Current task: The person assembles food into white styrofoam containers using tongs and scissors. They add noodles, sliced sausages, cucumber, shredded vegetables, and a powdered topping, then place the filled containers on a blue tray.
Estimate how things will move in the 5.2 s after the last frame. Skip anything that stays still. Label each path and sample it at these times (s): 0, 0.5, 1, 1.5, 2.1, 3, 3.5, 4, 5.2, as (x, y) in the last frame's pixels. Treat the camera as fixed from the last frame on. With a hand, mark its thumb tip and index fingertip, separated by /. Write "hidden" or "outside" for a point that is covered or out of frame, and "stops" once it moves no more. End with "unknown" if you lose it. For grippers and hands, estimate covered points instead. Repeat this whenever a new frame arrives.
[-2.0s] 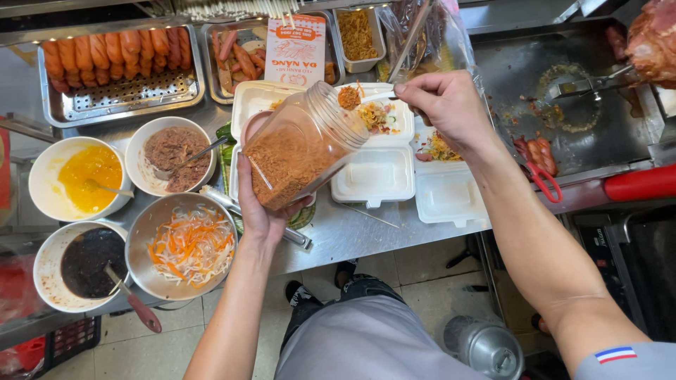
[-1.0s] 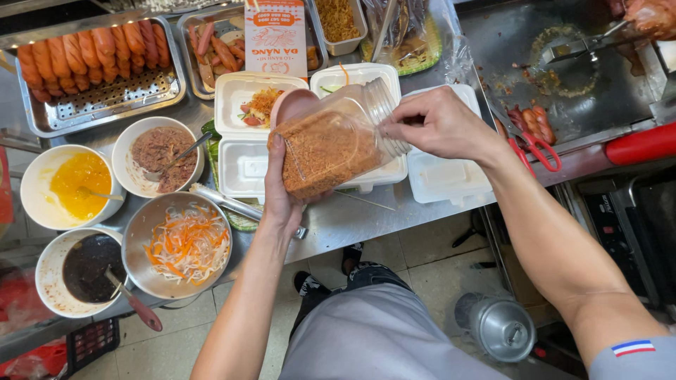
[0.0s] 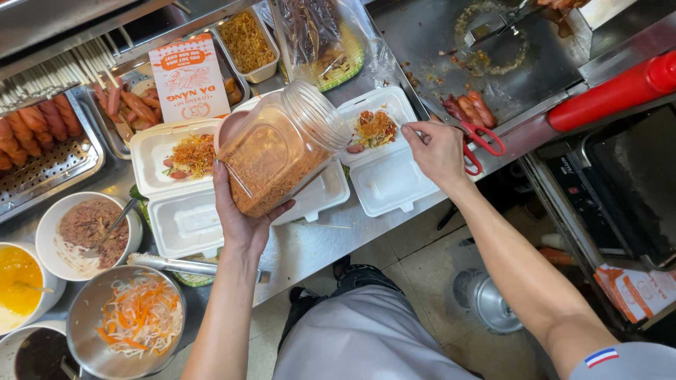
clear plastic jar of powdered topping: (280, 150) (289, 148) (233, 221) outside outside hidden hidden hidden hidden
pale pink jar lid: (233, 128) (238, 124) (226, 161) outside hidden hidden hidden hidden hidden
white plastic spoon: (401, 130) (360, 111) (257, 220) hidden hidden hidden hidden hidden hidden
filled styrofoam container: (182, 188) (182, 188) (182, 188) (182, 188) (182, 188) (182, 188) (182, 188) (182, 188) (168, 167)
filled styrofoam container: (320, 190) (320, 190) (320, 190) (320, 190) (320, 190) (320, 190) (320, 190) (320, 190) (284, 143)
left hand: (213, 169)/(255, 153) (216, 169)/(262, 152) (124, 257)/(213, 214) outside outside unknown
right hand: (404, 129)/(408, 124) (394, 107)/(387, 109) (229, 160)/(205, 156) outside unknown

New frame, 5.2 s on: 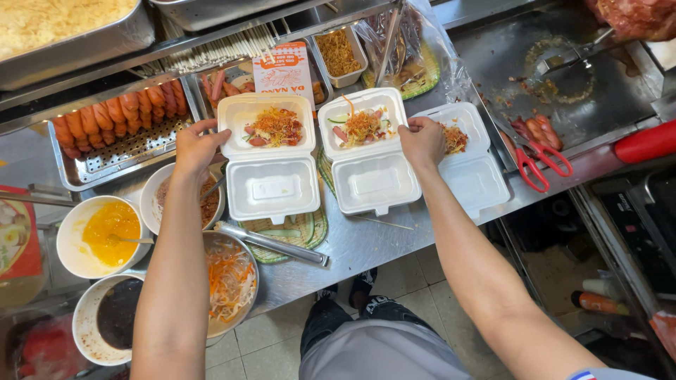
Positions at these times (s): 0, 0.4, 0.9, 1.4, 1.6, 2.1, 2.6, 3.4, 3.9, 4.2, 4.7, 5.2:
filled styrofoam container: (269, 156) (285, 176) (461, 246) outside outside outside outside outside stops
filled styrofoam container: (368, 150) (385, 154) (567, 327) outside outside outside outside stops
filled styrofoam container: (465, 160) (465, 160) (465, 160) (465, 160) (465, 160) (465, 160) (465, 160) (465, 160) (465, 160) (465, 160) (390, 233) (448, 331)
left hand: (230, 134)/(224, 124) (246, 144)/(245, 132) (453, 186)/(461, 177) outside outside outside outside outside outside (355, 304)/(356, 297) (342, 259)/(345, 256) (389, 286)/(401, 283)
right hand: (401, 127)/(409, 125) (423, 137)/(424, 124) outside outside outside outside outside outside outside (443, 280)/(448, 273) (424, 228)/(427, 225) (498, 361)/(498, 350)

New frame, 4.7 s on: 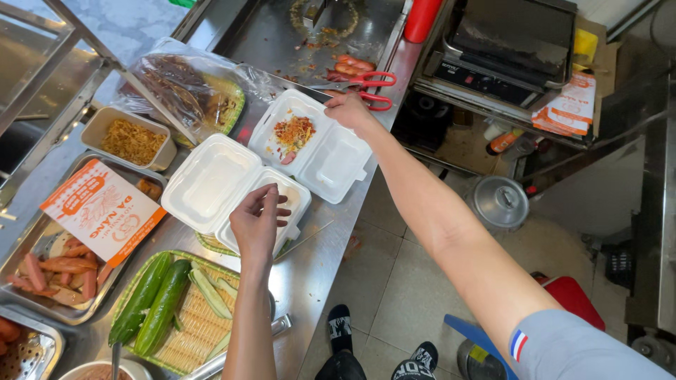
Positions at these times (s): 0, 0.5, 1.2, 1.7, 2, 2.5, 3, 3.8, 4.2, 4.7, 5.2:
filled styrofoam container: (312, 145) (425, 167) outside outside outside hidden hidden hidden hidden hidden hidden
white styrofoam container: (235, 198) (235, 198) (235, 198) (235, 198) (235, 198) (235, 198) (235, 198) (196, 92) (192, 98) (185, 93) (185, 93)
white styrofoam container: hidden hidden hidden hidden hidden hidden hidden (110, 189) (42, 236) (18, 283) (18, 266)
red-handled scissors: (357, 88) (357, 88) (357, 88) (357, 88) (357, 88) (357, 88) (357, 88) (357, 88) (357, 88) (357, 88) (227, 50)
left hand: (277, 189)/(279, 186) (332, 168)/(341, 159) (544, 376)/(543, 361) outside outside (478, 260)/(467, 274) (144, 225)/(129, 214) (111, 227)/(99, 234) (60, 287)/(53, 296) (39, 315)/(35, 322) (151, 277)/(152, 278)
right hand: (329, 111)/(329, 106) (457, 142)/(452, 136) outside outside outside (510, 300)/(512, 293) (209, 183)/(210, 167) (238, 84)/(240, 74) (220, 87)/(209, 62) (161, 274)/(163, 269) (234, 68)/(231, 59)

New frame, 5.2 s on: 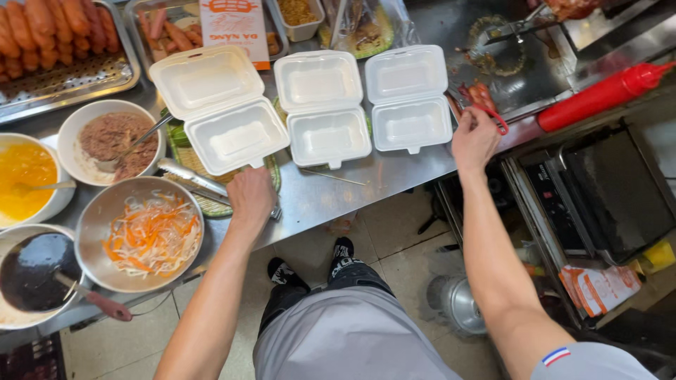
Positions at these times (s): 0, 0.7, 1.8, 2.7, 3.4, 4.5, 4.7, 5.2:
red-handled scissors: (477, 109) (487, 121) (371, 127) (324, 142) (256, 106) (383, 133) (438, 133) (453, 115)
cucumber strip: hidden (323, 99) (326, 76) stops
cucumber strip: hidden hidden hidden (228, 86) (215, 69) (216, 78) stops
cucumber strip: hidden hidden hidden hidden hidden (294, 154) (353, 101) (409, 80)
left hand: (264, 183)/(263, 183) (315, 103)/(317, 102) (286, 126)/(284, 132) (209, 84)/(203, 83) (199, 69)/(194, 74) (280, 170)/(276, 168) (340, 120)/(337, 117) (398, 79)/(396, 80)
right hand: (460, 118)/(462, 111) (480, 129)/(470, 126) (368, 123)/(358, 141) (325, 139)/(310, 152) (253, 103)/(255, 126) (385, 135)/(369, 144) (439, 132)/(417, 141) (459, 111)/(437, 129)

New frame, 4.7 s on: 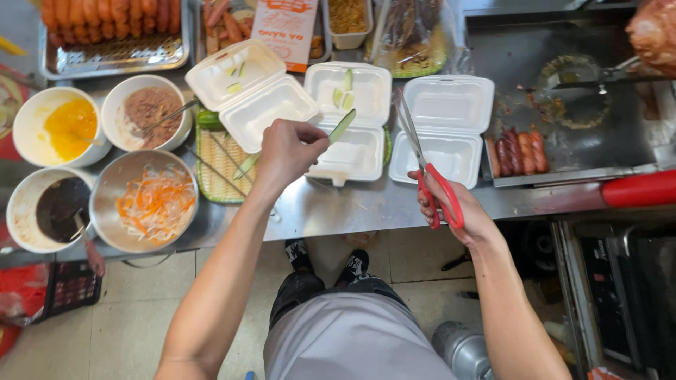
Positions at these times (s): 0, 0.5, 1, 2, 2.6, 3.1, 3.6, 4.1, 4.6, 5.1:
white styrofoam container: (254, 95) (254, 95) (254, 95) (239, 98) (204, 123) (204, 123) (204, 123) (224, 114) (234, 110) (234, 110)
red-handled scissors: (428, 174) (464, 153) (503, 154) (497, 160) stops
metal tongs: (224, 169) (224, 169) (224, 169) (221, 181) (124, 229) (107, 222) (141, 164) (249, 89) (135, 200) (114, 187)
cucumber strip: (341, 127) (426, 109) (433, 107) stops
pinch of shredded carrot and radish: hidden hidden hidden hidden hidden hidden (118, 139) (228, 81) stops
left hand: (325, 143)/(324, 139) (413, 107)/(412, 108) (407, 95)/(408, 97) (227, 113)/(226, 126) (22, 148)/(49, 150) (24, 194)/(44, 191) (73, 169)/(91, 168) (213, 146)/(210, 141) (32, 163)/(43, 161) (52, 176)/(64, 172)
right hand: (426, 174)/(408, 177) (464, 153)/(443, 166) (491, 161)/(493, 161) (237, 199)/(250, 182) (156, 237)/(149, 213) (141, 229)/(132, 207) (179, 181)/(175, 152) (269, 110)/(278, 84) (163, 204)/(157, 183) (144, 199)/(144, 174)

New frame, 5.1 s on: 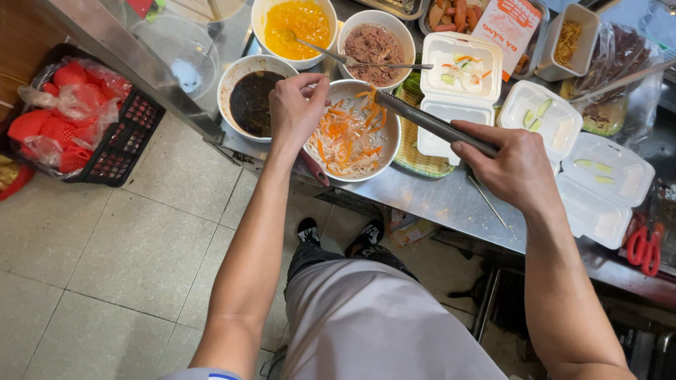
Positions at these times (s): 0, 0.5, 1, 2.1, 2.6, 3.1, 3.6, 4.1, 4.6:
metal tongs: (433, 125) (465, 121) (624, 122) (416, 133) (392, 131) (415, 134) (420, 135) (404, 137) (437, 135)
pinch of shredded carrot and radish: (369, 100) (400, 102) (571, 88) (545, 113) stops
left hand: (326, 80)/(323, 79) (364, 71)/(362, 75) (477, 89)/(468, 87) (325, 72)/(329, 74) (330, 78)/(334, 80) (348, 80)/(349, 80) (353, 74)/(357, 78) (321, 74)/(331, 80) (335, 71)/(342, 75)
right hand: (453, 147)/(454, 124) (489, 147)/(492, 124) (631, 152)/(643, 133) (430, 151)/(428, 131) (405, 151)/(405, 130) (430, 159)/(432, 136) (442, 165)/(441, 144) (419, 158)/(420, 137) (449, 162)/(454, 138)

